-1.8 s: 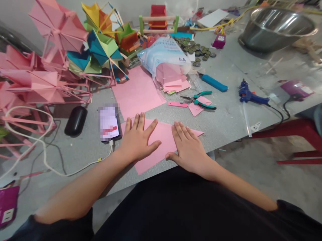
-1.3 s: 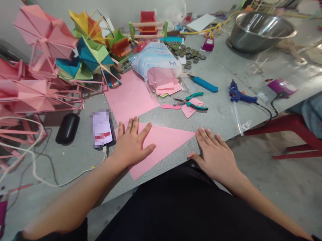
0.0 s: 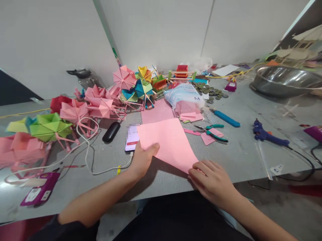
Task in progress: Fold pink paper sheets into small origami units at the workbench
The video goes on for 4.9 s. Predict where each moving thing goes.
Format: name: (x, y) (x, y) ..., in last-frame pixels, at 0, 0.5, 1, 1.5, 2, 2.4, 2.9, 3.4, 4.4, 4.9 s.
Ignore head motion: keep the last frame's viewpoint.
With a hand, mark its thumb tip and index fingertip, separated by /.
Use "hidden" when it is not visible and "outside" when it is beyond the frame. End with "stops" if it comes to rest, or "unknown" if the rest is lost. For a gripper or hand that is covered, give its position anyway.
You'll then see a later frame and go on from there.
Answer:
folded pink paper sheet: (169, 143) (175, 153) (178, 155) (182, 158) (179, 157) (181, 159) (180, 158) stops
right hand: (193, 174)/(190, 174) (176, 134)/(173, 119) (179, 132)/(175, 131) (182, 139)/(177, 141) (174, 139)/(173, 142) (173, 140)/(172, 142) (173, 139)/(172, 142) (173, 140)/(173, 141) stops

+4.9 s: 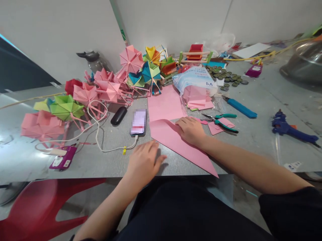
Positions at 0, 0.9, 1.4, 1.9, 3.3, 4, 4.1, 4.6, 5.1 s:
left hand: (166, 156)/(158, 146) (181, 188)/(188, 155) (180, 185)/(177, 149) (178, 188)/(177, 153) (177, 186)/(167, 148) (174, 184)/(164, 147) (174, 184)/(164, 147) (174, 183)/(167, 146) (173, 184)/(169, 147)
right hand: (178, 126)/(176, 126) (179, 121)/(172, 120) (180, 145)/(181, 146) (171, 144)/(165, 136) (173, 148)/(164, 141) (175, 148)/(163, 141) (175, 148)/(163, 141) (176, 148)/(165, 140) (176, 145)/(170, 137)

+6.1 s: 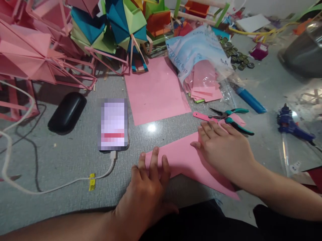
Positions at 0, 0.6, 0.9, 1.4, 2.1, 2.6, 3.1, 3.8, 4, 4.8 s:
folded pink paper sheet: (187, 157) (190, 155) (192, 158) (188, 151) (194, 161) (166, 183) (165, 179) (167, 175) stops
flat bright pink creasing tool: (204, 117) (204, 117) (207, 118) (205, 128) (211, 143) (188, 170) (199, 173) (192, 143) (193, 136) (193, 130)
left hand: (173, 206)/(166, 158) (168, 200)/(156, 155) (176, 183)/(165, 158) (210, 194)/(204, 176) (202, 202)/(202, 195) (111, 207)/(138, 194) (176, 166)/(168, 157) (179, 178)/(173, 157) stops
right hand: (196, 140)/(197, 128) (201, 125)/(204, 127) (201, 117)/(199, 116) (194, 118)/(193, 120) (193, 133)/(190, 133) (178, 160)/(174, 160) (186, 162)/(186, 162) (183, 138)/(186, 142) (183, 132)/(187, 137) (183, 127)/(188, 132)

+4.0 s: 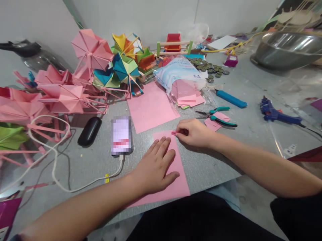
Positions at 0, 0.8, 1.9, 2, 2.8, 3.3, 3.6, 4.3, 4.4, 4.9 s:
folded pink paper sheet: (169, 173) (168, 172) (169, 171) (169, 171) (169, 167) (169, 165) (169, 165) (168, 168) stops
flat bright pink creasing tool: (177, 133) (177, 128) (182, 161) (182, 165) (192, 199) (187, 186) (184, 179) (198, 167) (199, 166) (205, 169)
left hand: (178, 176)/(173, 157) (177, 175)/(173, 157) (177, 170)/(172, 142) (178, 170)/(173, 142) unknown
right hand: (175, 134)/(180, 137) (176, 130)/(180, 134) (181, 159)/(182, 160) (182, 160)/(183, 162) (197, 182)/(195, 193) (187, 180)/(196, 187) (185, 174)/(197, 184) (194, 154)/(196, 154) (195, 153)/(194, 154) (210, 159)/(201, 163)

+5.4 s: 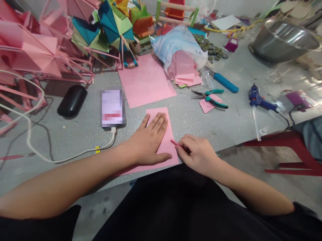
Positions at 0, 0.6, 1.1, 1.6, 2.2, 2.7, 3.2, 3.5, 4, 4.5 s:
flat bright pink creasing tool: (176, 143) (171, 121) (168, 105) (176, 127) (176, 151) (181, 166) (177, 154) (176, 146) (176, 135) (177, 137)
left hand: (171, 157)/(168, 121) (172, 157)/(165, 121) (172, 157)/(165, 121) (172, 156)/(165, 121) (166, 144)/(164, 120) (166, 145)/(164, 119) (167, 145)/(164, 120) (170, 151)/(165, 120) unknown
right hand: (176, 146)/(180, 152) (169, 122)/(176, 131) (164, 104)/(170, 114) (178, 123)/(174, 127) (178, 143)/(174, 150) (184, 159)/(179, 166) (180, 155)/(179, 159) (175, 147)/(179, 153) (173, 135)/(182, 142) (172, 133)/(180, 144)

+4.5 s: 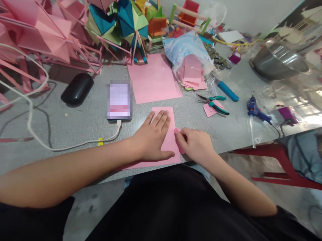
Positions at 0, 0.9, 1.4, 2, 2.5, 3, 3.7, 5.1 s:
folded pink paper sheet: (163, 144) (163, 144) (163, 142) (163, 145) (165, 145) (180, 118) (171, 139) (173, 152)
flat bright pink creasing tool: (178, 137) (174, 120) (173, 106) (180, 101) (191, 110) (191, 110) hidden hidden
left hand: (173, 155)/(169, 119) (173, 154)/(170, 119) (172, 154)/(169, 119) (174, 152)/(174, 126) (176, 183)/(180, 156) (174, 123)/(161, 76) (164, 123)/(164, 116) (168, 147)/(162, 123)
right hand: (175, 132)/(182, 144) (173, 112)/(175, 122) (175, 102)/(175, 110) (178, 101)/(180, 102) (164, 121)/(156, 117) (189, 83)/(187, 89) (177, 108)/(167, 96) (173, 112)/(173, 110)

